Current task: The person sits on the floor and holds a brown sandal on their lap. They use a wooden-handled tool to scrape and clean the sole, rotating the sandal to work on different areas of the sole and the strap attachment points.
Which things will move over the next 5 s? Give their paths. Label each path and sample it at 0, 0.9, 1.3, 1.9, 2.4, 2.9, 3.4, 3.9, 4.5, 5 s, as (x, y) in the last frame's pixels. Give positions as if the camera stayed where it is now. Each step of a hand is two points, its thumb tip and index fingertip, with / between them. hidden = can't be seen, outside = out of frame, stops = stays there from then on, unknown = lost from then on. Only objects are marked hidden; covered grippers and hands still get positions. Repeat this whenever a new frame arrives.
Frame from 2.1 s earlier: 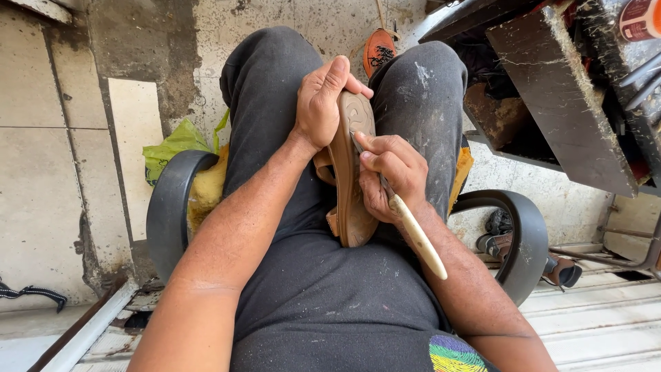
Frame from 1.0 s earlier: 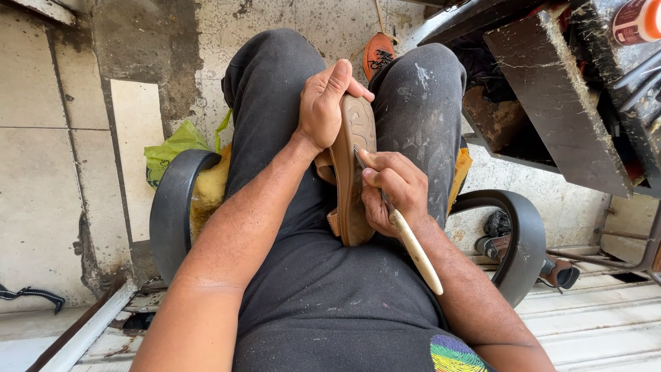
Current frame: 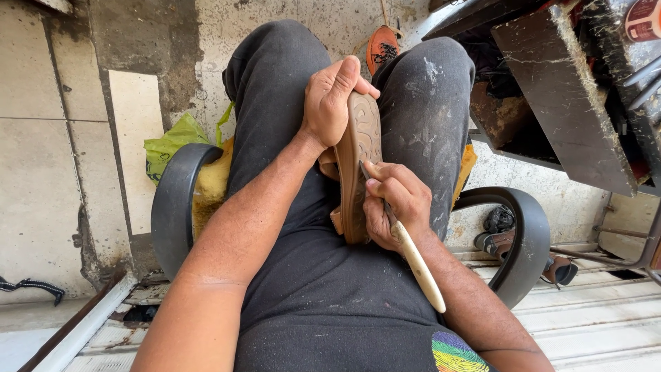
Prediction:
brown sandal: (357, 167) (363, 163) (361, 162) (360, 167) (359, 168) (359, 168) (357, 167) (357, 167) (400, 101) (466, 42)
wooden-handled knife: (405, 240) (453, 223) (430, 177) (421, 188) (418, 196) (422, 203) (429, 210) (431, 208) (531, 250) (587, 151)
left hand: (351, 59)/(371, 98) (358, 51)/(374, 86) (356, 52)/(370, 83) (358, 58)/(371, 90) (360, 61)/(370, 94) (361, 61)/(371, 95) (358, 62)/(375, 100) (361, 62)/(371, 100) (392, 28)/outside outside
right hand: (374, 181)/(375, 192) (399, 171)/(387, 164) (380, 128)/(375, 130) (377, 136)/(370, 144) (376, 150)/(371, 159) (379, 160)/(374, 166) (384, 176)/(378, 179) (383, 182)/(375, 183) (488, 200)/(493, 194) (526, 112)/(520, 103)

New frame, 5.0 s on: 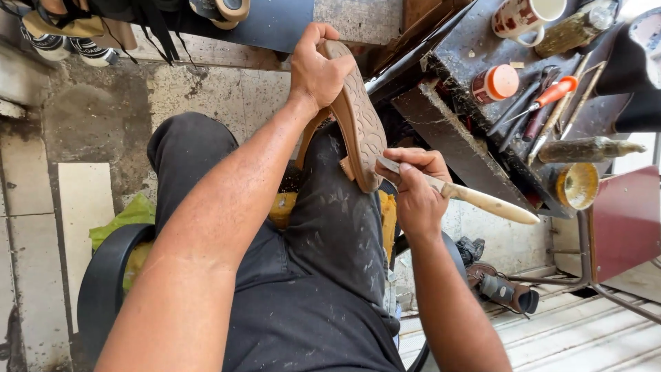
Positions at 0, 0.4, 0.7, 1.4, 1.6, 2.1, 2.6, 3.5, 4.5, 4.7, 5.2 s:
wooden-handled knife: (454, 191) (439, 183) (434, 187) (430, 189) (428, 190) (426, 198) (419, 212) (420, 218) (426, 226) (431, 225) (436, 192)
left hand: (348, 62)/(338, 44) (352, 70)/(342, 49) (351, 68)/(342, 48) (352, 66)/(344, 45) (353, 66)/(345, 44) (351, 69)/(343, 48) (355, 73)/(348, 54) (359, 75)/(353, 53) (356, 74)/(338, 66) (355, 70)/(351, 55) (351, 72)/(344, 58)
right hand: (405, 165)/(398, 160) (386, 153)/(389, 153) (382, 156)/(384, 154) (382, 156)/(386, 157) (383, 157)/(386, 157) (376, 154)/(372, 156) (375, 165)/(370, 169) (375, 180)/(380, 188) (380, 193)/(384, 202) (384, 196)/(383, 202) (380, 161)/(380, 163)

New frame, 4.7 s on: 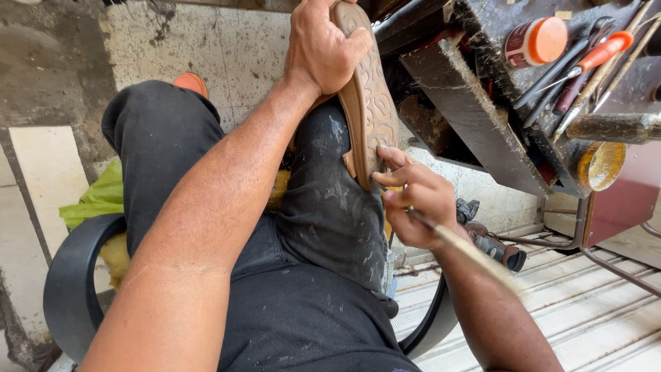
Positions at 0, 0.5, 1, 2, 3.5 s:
wooden-handled knife: (446, 236) (455, 196) (447, 204) (445, 221) (436, 253)
left hand: (360, 31)/(356, 9) (355, 35)/(346, 15) (356, 36)/(347, 14) (371, 40)/(365, 12) (367, 37)/(358, 27)
right hand: (391, 197)/(390, 204) (389, 154)/(388, 157) (387, 154)/(387, 163) (387, 177)/(387, 184) (382, 210)/(383, 215)

